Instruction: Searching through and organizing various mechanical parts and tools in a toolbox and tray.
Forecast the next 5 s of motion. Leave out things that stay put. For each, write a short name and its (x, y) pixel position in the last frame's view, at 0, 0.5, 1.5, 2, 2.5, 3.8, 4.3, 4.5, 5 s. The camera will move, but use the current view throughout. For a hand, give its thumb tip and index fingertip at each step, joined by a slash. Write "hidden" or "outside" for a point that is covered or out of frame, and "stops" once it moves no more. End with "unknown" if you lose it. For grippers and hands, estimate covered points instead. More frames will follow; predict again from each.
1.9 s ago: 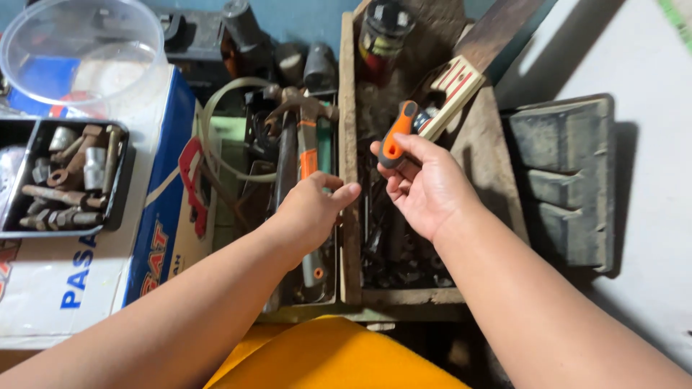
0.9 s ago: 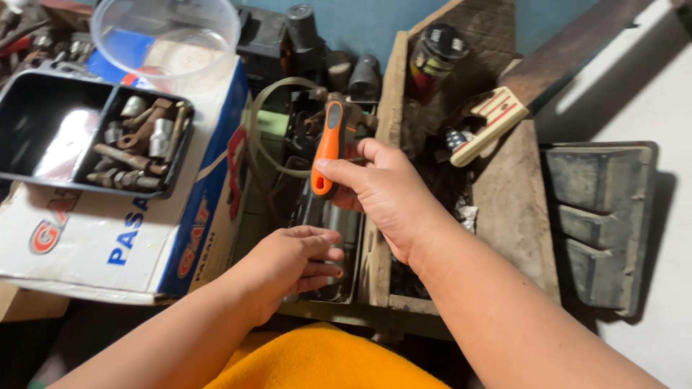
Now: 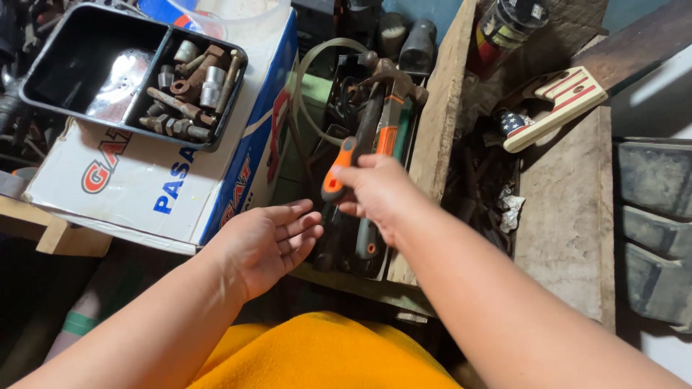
orange and grey handled tool: (339, 169) (322, 177) hidden hidden hidden hidden hidden hidden (320, 178)
left hand: (294, 208)/(310, 205) (295, 179)/(308, 182) (308, 195)/(315, 197) (310, 212)/(323, 203) (305, 209)/(314, 203) (299, 215)/(312, 220) (393, 176)/(398, 163) (404, 157)/(403, 142) (427, 154)/(412, 161)
right hand: (335, 168)/(337, 168) (322, 158)/(327, 157) (340, 192)/(339, 187) (319, 181)/(324, 184) (324, 197)/(329, 193) (299, 186)/(312, 198) (489, 168)/(496, 176) (562, 221)/(555, 204) (547, 221)/(546, 222)

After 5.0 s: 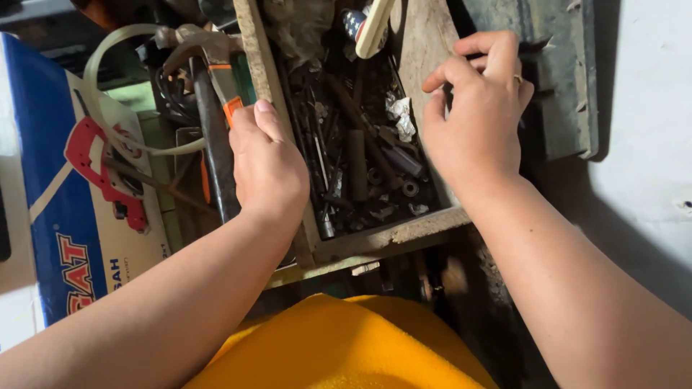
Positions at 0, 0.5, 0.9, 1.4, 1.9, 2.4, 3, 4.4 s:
short rusty metal piece: hidden hidden hidden hidden hidden hidden (373, 73) (366, 97)
left hand: (263, 104)/(268, 116) (272, 95)/(258, 97) (269, 98)/(261, 97) (265, 100)/(253, 98) (263, 100)/(253, 97) (262, 99)/(250, 95) (269, 96)/(259, 96) (270, 100)/(259, 100)
right hand: (437, 97)/(433, 99) (440, 107)/(436, 108) (387, 109)/(375, 111) (365, 166)/(348, 152) (338, 195)/(315, 188) (332, 189)/(314, 185) (377, 87)/(392, 76) (365, 113)/(374, 109)

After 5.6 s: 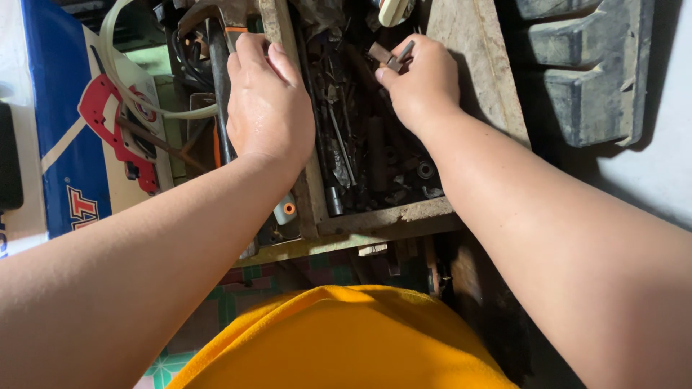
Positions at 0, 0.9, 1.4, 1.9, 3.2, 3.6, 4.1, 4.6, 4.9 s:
short rusty metal piece: (382, 55) (367, 70) hidden hidden hidden hidden hidden hidden hidden
long rusty rod: (358, 74) (358, 74) (358, 74) (358, 74) (351, 41) (338, 17) (330, 22) outside outside
left hand: (276, 45)/(266, 49) (272, 45)/(261, 46) (272, 46)/(262, 47) (266, 44)/(255, 42) (258, 43)/(270, 63) (264, 71)/(276, 98) (264, 84)/(267, 101) (286, 139)/(283, 152) (280, 139)/(279, 154)
right hand: (381, 71)/(393, 66) (379, 87)/(375, 79) (394, 145)/(405, 138) (387, 82)/(396, 79) (365, 90)/(389, 90) (361, 73)/(375, 67) (347, 86)/(364, 81) (331, 44)/(352, 38) outside

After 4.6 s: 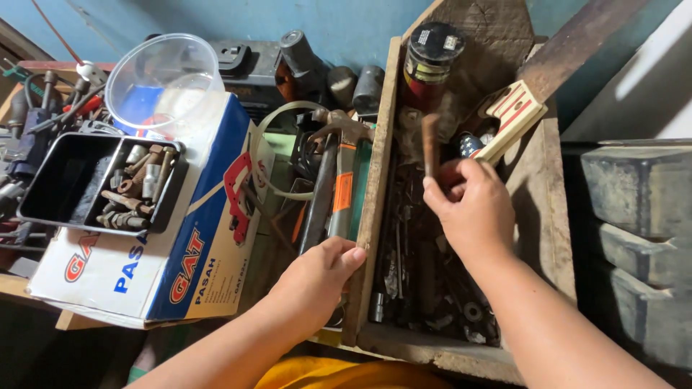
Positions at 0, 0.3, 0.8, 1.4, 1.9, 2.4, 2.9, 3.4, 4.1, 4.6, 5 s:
long rusty rod: (430, 148) (443, 128) (394, 170) hidden hidden hidden hidden hidden hidden hidden hidden
left hand: (363, 253)/(357, 256) (358, 251)/(353, 257) (360, 252)/(352, 256) (357, 250)/(349, 254) (356, 252)/(348, 256) (358, 246)/(347, 255) (357, 250)/(345, 263) (356, 253)/(344, 265) (361, 254)/(350, 262) (359, 253)/(347, 266) (360, 255)/(345, 267)
right hand: (424, 185)/(444, 185) (423, 147)/(436, 149) (388, 165)/(416, 169) (376, 198)/(409, 203) (408, 213)/(413, 213) (455, 229)/(454, 226) (465, 231)/(469, 228) (439, 198)/(457, 191) (441, 235)/(445, 226) (450, 252)/(455, 246) (444, 259)/(449, 249)

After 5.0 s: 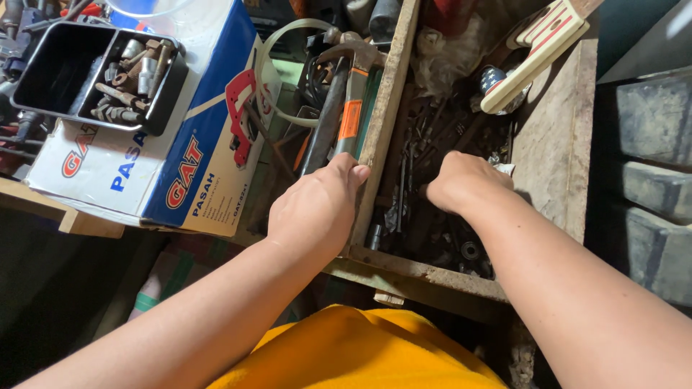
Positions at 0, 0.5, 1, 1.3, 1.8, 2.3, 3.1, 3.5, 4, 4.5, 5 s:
thick dark metal tube: hidden hidden hidden (433, 114) (436, 125) (436, 131) stops
right hand: (447, 191)/(453, 183) (435, 158)/(449, 145) (444, 131)/(434, 114) (463, 157)/(453, 146) (454, 172)/(455, 164) (396, 194)/(431, 184) (452, 178)/(452, 163) (401, 188)/(427, 179) (472, 180)/(492, 180) (459, 178)/(477, 181) (460, 204)/(464, 200)

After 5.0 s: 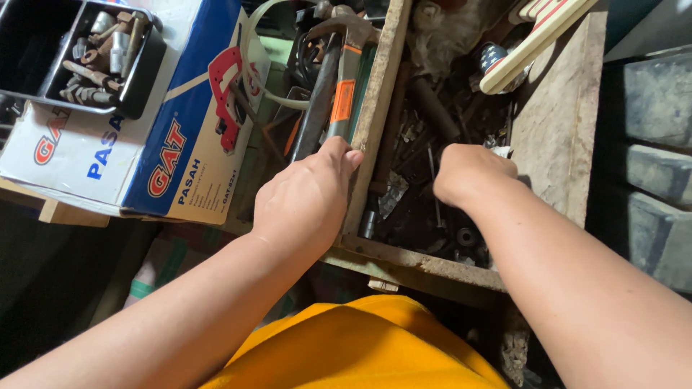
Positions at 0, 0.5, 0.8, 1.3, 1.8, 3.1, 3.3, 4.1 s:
right hand: (455, 187)/(458, 182) (418, 169)/(435, 167) (395, 207)/(388, 197) (392, 213)/(385, 204) (388, 217)/(382, 207) (400, 204)/(399, 202) (401, 203)/(402, 202) (423, 199)/(426, 186)

